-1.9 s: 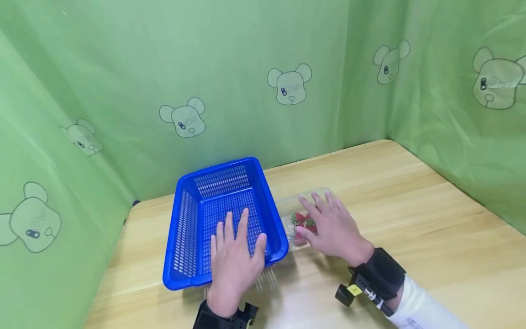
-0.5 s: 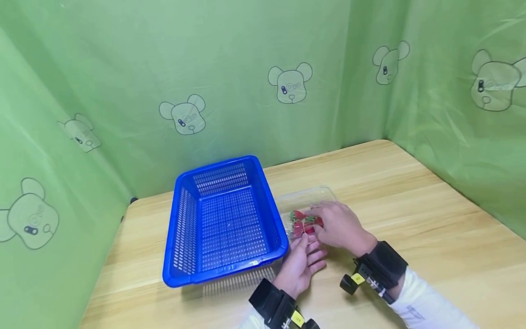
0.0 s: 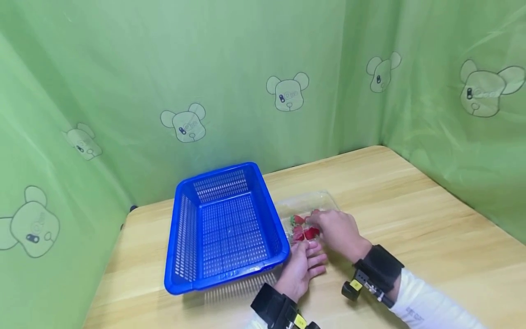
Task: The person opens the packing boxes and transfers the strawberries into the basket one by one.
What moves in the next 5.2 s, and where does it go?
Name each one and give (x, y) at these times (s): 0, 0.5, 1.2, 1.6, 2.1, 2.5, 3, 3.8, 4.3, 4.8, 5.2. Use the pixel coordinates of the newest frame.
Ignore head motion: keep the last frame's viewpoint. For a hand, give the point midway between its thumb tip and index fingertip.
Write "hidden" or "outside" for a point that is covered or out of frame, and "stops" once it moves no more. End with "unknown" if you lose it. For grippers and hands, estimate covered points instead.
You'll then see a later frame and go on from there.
clear plastic clamshell box: (307, 216) (305, 220) (303, 205) (308, 212) stops
left hand: (326, 241) (326, 244) (324, 242) (325, 241) (331, 257) (301, 252) (177, 248) (176, 252) (185, 252) stops
right hand: (324, 224) (328, 209) (322, 169) (327, 182) (330, 202) (329, 207) (328, 222) (337, 227) (330, 227) (331, 223) (332, 223)

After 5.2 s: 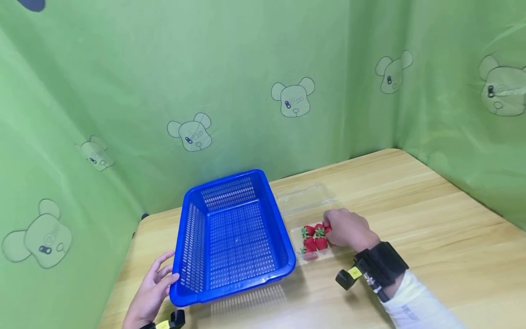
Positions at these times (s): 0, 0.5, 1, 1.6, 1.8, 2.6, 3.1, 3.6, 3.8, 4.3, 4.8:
red strawberry: (328, 230) (326, 227) (326, 226) (325, 224) (324, 224) (320, 220) (318, 218) (315, 216) (313, 216) (307, 215) (302, 213)
right hand: (341, 231) (340, 230) (337, 228) (335, 226) (334, 226) (329, 221) (327, 218) (322, 215) (322, 215) (315, 214) (311, 213)

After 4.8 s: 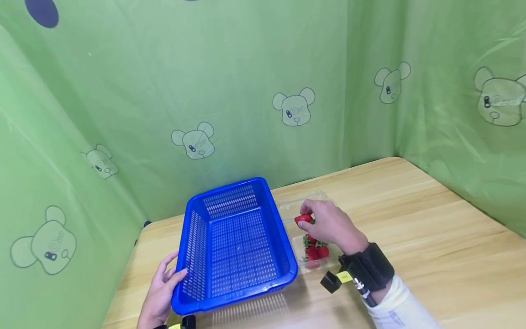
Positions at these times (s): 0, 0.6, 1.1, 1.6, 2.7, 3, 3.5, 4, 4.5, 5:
red strawberry: (303, 219) (300, 222) (297, 223) (293, 226) (280, 237) (278, 240) (275, 243) (274, 246) (275, 249) (275, 251)
right hand: (312, 220) (309, 220) (305, 221) (299, 225) (288, 236) (286, 240) (284, 243) (281, 247) (283, 249) (282, 252)

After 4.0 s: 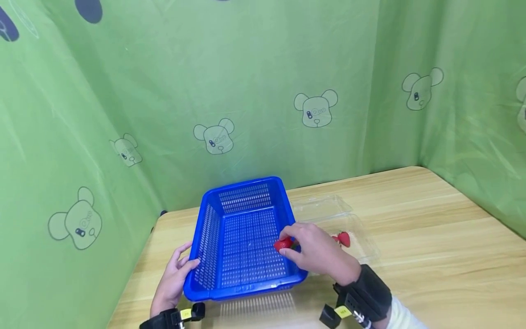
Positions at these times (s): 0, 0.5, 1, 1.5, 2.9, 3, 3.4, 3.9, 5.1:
red strawberry: (284, 245) (286, 248) (285, 250) (285, 254) (270, 275) stops
right hand: (292, 246) (293, 249) (292, 252) (292, 257) (295, 248) (296, 246) (302, 239) (310, 231) (325, 225)

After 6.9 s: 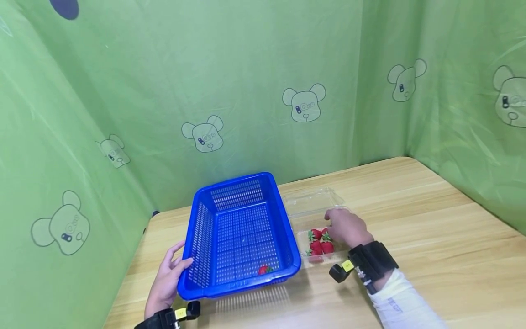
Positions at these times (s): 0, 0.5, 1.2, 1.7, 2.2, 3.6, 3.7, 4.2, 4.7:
red strawberry: hidden (330, 228) (329, 227) (329, 224) (327, 221) (323, 220) stops
right hand: (341, 224) (342, 230) (341, 229) (340, 225) (336, 221) (331, 220) stops

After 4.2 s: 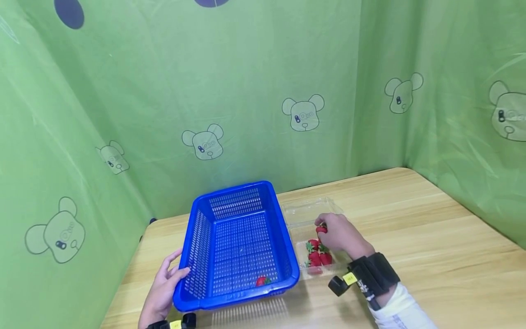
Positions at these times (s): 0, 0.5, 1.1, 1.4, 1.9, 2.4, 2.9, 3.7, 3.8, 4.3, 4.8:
red strawberry: (321, 229) (321, 229) (319, 229) (318, 230) (316, 230) (314, 229) (313, 229) (308, 231) stops
right hand: (329, 228) (327, 227) (325, 227) (324, 228) (322, 227) (320, 227) (319, 227) (313, 229) stops

